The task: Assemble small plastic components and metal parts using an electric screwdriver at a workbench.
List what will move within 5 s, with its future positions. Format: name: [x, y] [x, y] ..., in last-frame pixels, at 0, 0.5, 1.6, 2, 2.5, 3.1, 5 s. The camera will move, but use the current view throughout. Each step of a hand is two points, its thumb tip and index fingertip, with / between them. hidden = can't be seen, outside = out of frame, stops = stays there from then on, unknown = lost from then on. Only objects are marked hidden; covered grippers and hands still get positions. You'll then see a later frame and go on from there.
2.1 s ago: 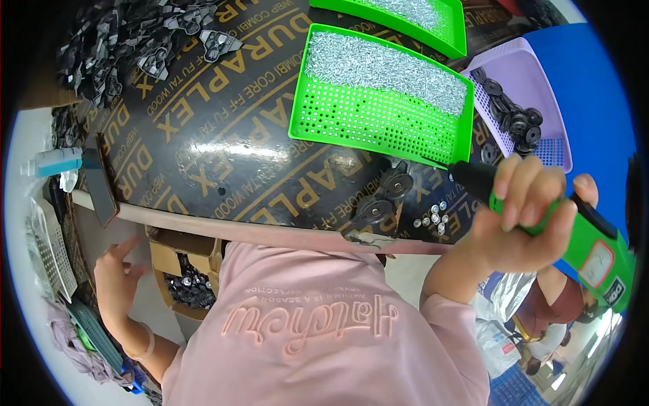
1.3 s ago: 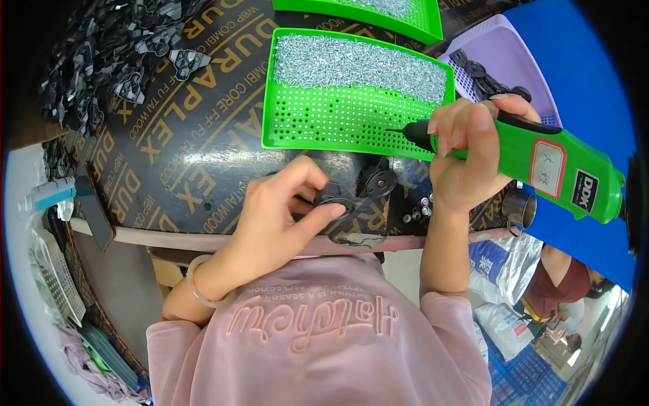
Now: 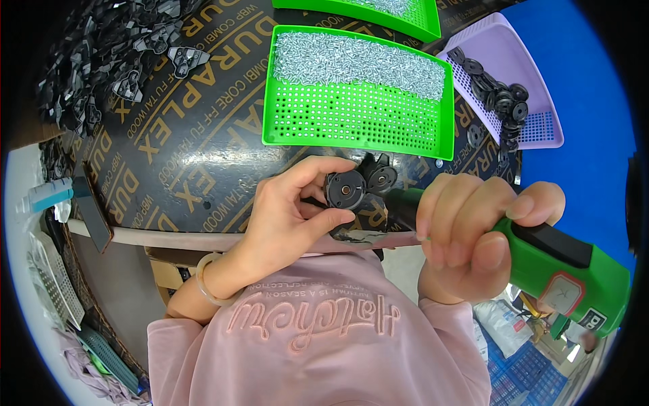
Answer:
green electric screwdriver: [527, 254] [524, 256] [529, 157] [526, 152] [544, 245] [525, 246] [539, 194]
black disc-and-bracket assembly: [346, 190] [347, 190] [345, 182] [342, 181] [348, 185] [349, 189] [331, 180]
left hand: [346, 218]/[351, 164] [344, 218]/[352, 165] [343, 208]/[351, 159] [341, 209]/[347, 155] [346, 214]/[353, 162] [349, 217]/[357, 167] [335, 209]/[336, 159]
right hand: [499, 256]/[525, 204] [486, 269]/[518, 212] [484, 107]/[511, 96] [478, 102]/[505, 92] [525, 269]/[555, 193] [487, 253]/[518, 180] [517, 167]/[539, 122]

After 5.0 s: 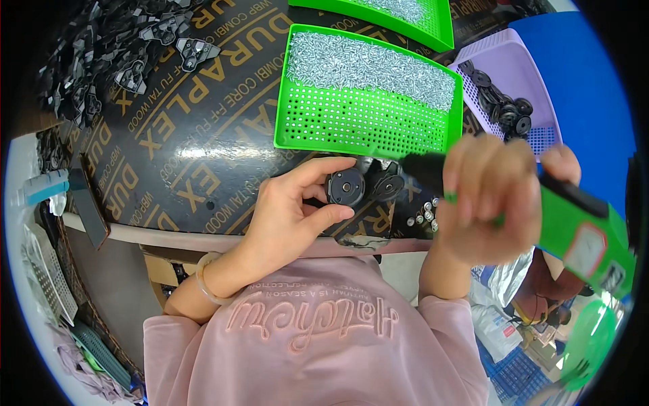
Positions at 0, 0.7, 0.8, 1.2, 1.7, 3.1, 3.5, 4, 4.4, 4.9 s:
green electric screwdriver: [550, 218] [513, 297] [510, 301] [563, 275] [559, 195] [548, 269] [540, 267] [536, 264] [556, 201] [540, 175]
black disc-and-bracket assembly: [346, 187] [351, 197] [349, 198] [256, 257] hidden hidden hidden hidden hidden hidden
black disc-and-bracket assembly: [388, 185] [388, 185] [388, 185] [388, 185] [388, 185] [365, 199] [366, 201] [369, 202] [369, 198] [368, 194]
left hand: [342, 214]/[346, 164] [346, 222]/[356, 172] [345, 223]/[354, 175] [256, 276]/[274, 242] [188, 245]/[182, 227] [365, 227]/[377, 175] [366, 226]/[378, 178] [365, 226]/[378, 180] [369, 221]/[373, 173] [367, 215]/[371, 172]
right hand: [532, 192]/[556, 155] [453, 320]/[508, 258] [437, 328]/[497, 266] [576, 319]/[600, 255] [538, 149]/[555, 136] [523, 286]/[555, 228] [511, 275]/[540, 224] [503, 259]/[526, 223] [529, 161]/[549, 140] [499, 125]/[520, 114]

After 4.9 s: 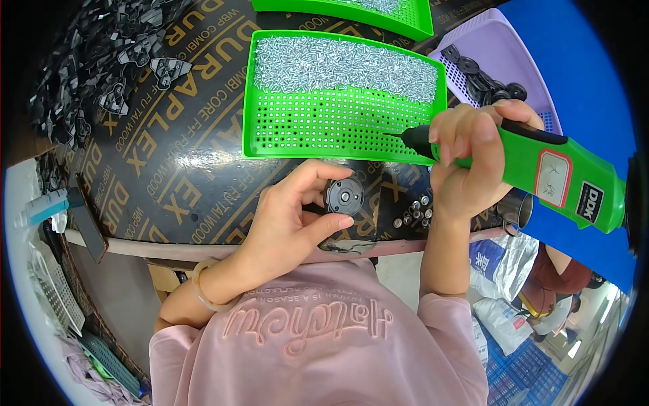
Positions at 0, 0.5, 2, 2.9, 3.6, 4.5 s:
green electric screwdriver: [530, 165] [549, 249] [524, 170] [512, 291] [489, 293] [545, 213]
black disc-and-bracket assembly: [345, 197] [346, 197] [330, 195] [324, 196] [318, 223] hidden
left hand: [347, 219]/[347, 174] [344, 218]/[348, 176] [334, 223]/[333, 174] [335, 220]/[332, 172] [322, 239]/[331, 194] [127, 144]/[126, 119]
right hand: [477, 112]/[503, 97] [532, 248]/[556, 197] [450, 118]/[486, 87] [425, 339]/[501, 252] [367, 366]/[438, 295] [510, 265]/[584, 166]

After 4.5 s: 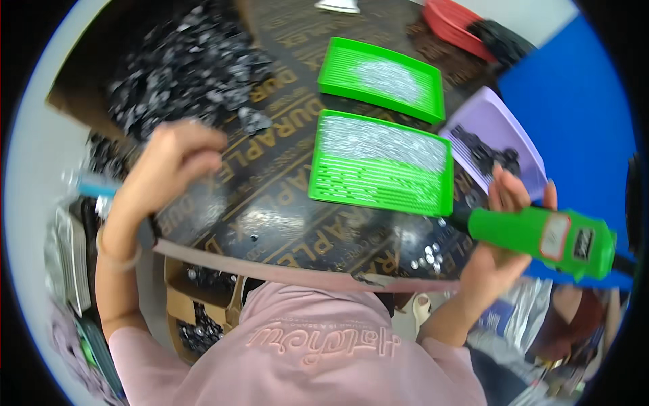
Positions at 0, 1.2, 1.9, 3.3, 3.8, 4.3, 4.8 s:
green electric screwdriver: [529, 233] [552, 235] stops
black plastic bracket: hidden hidden hidden [250, 219] [336, 256] [365, 259] [365, 262]
small silver metal insert: hidden hidden hidden [433, 239] [434, 244] [369, 266] [368, 266]
left hand: [209, 168]/[213, 149] [257, 203]/[259, 170] [238, 213]/[241, 182] [248, 222]/[247, 202] [344, 267]/[346, 233] [362, 280]/[368, 236] [363, 283]/[368, 239]
right hand: [482, 241]/[544, 180] [431, 227]/[442, 221] [441, 230]/[454, 205] [433, 246]/[440, 242] [438, 246]/[444, 243] [371, 268]/[377, 261] [374, 265]/[382, 261]

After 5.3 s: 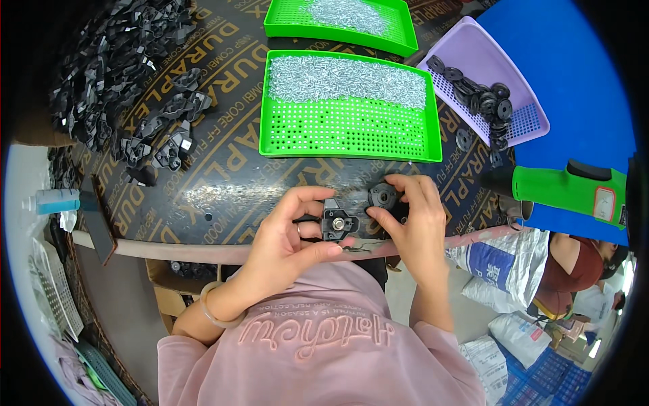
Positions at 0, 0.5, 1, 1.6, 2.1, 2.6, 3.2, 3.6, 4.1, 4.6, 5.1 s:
black plastic bracket: [337, 221] [332, 219] [323, 210] [329, 252] [325, 261] [327, 235] [268, 202] [273, 200] stops
small silver metal insert: [338, 223] [333, 221] [324, 211] [341, 255] [333, 264] [313, 245] [286, 218] [274, 204] stops
black plastic disc: [382, 196] [386, 202] [378, 206] [339, 255] [334, 264] [329, 238] [269, 206] stops
black plastic bracket: hidden hidden hidden hidden hidden hidden hidden [168, 148] [170, 155] [317, 231] [359, 231]
small silver metal insert: hidden hidden hidden hidden hidden hidden hidden hidden [423, 207] [406, 231] [364, 236]
left hand: [337, 249]/[332, 192] [333, 245]/[327, 187] [327, 242]/[317, 178] [320, 283]/[347, 219] [314, 287]/[348, 232] [319, 253]/[337, 216] [264, 208]/[264, 176] [176, 158]/[159, 139] [175, 167]/[158, 147] [328, 242]/[329, 191] [359, 255]/[368, 202]
right hand: [376, 212]/[394, 181] [378, 216]/[395, 191] [380, 212]/[386, 200] [362, 266]/[358, 257] [355, 265]/[357, 263] [361, 259]/[359, 256] [427, 205]/[435, 198] [436, 205]/[441, 199] [431, 208]/[437, 205] [405, 235]/[413, 226] [365, 236]/[378, 229]

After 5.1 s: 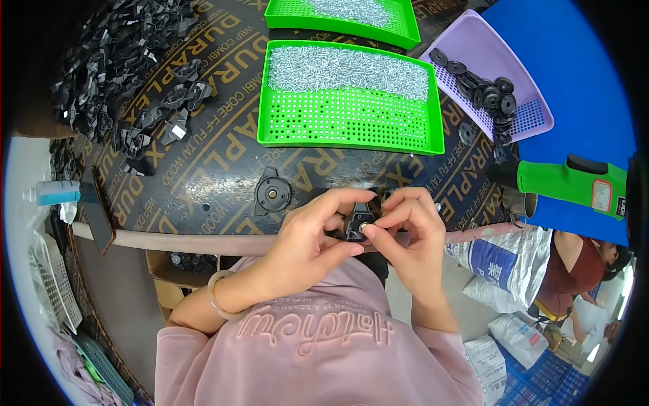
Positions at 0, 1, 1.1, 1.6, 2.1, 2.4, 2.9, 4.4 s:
handful of black plastic discs: [469, 83] [471, 92] [467, 118] [459, 164] stops
black plastic disc: hidden hidden hidden hidden [455, 218] [456, 218] hidden [367, 231]
left hand: [359, 248]/[369, 194] [352, 246]/[363, 193] [353, 248]/[365, 196] [353, 251]/[366, 197] [353, 249]/[362, 192] [351, 248]/[360, 191] [355, 246]/[367, 190] [358, 265]/[371, 193]
right hand: [366, 228]/[378, 222] [468, 98]/[467, 85] [466, 123]/[466, 110] [490, 191]/[496, 186] [468, 216]/[478, 207] [448, 222]/[468, 213] [409, 288]/[401, 265] [360, 258]/[374, 224]

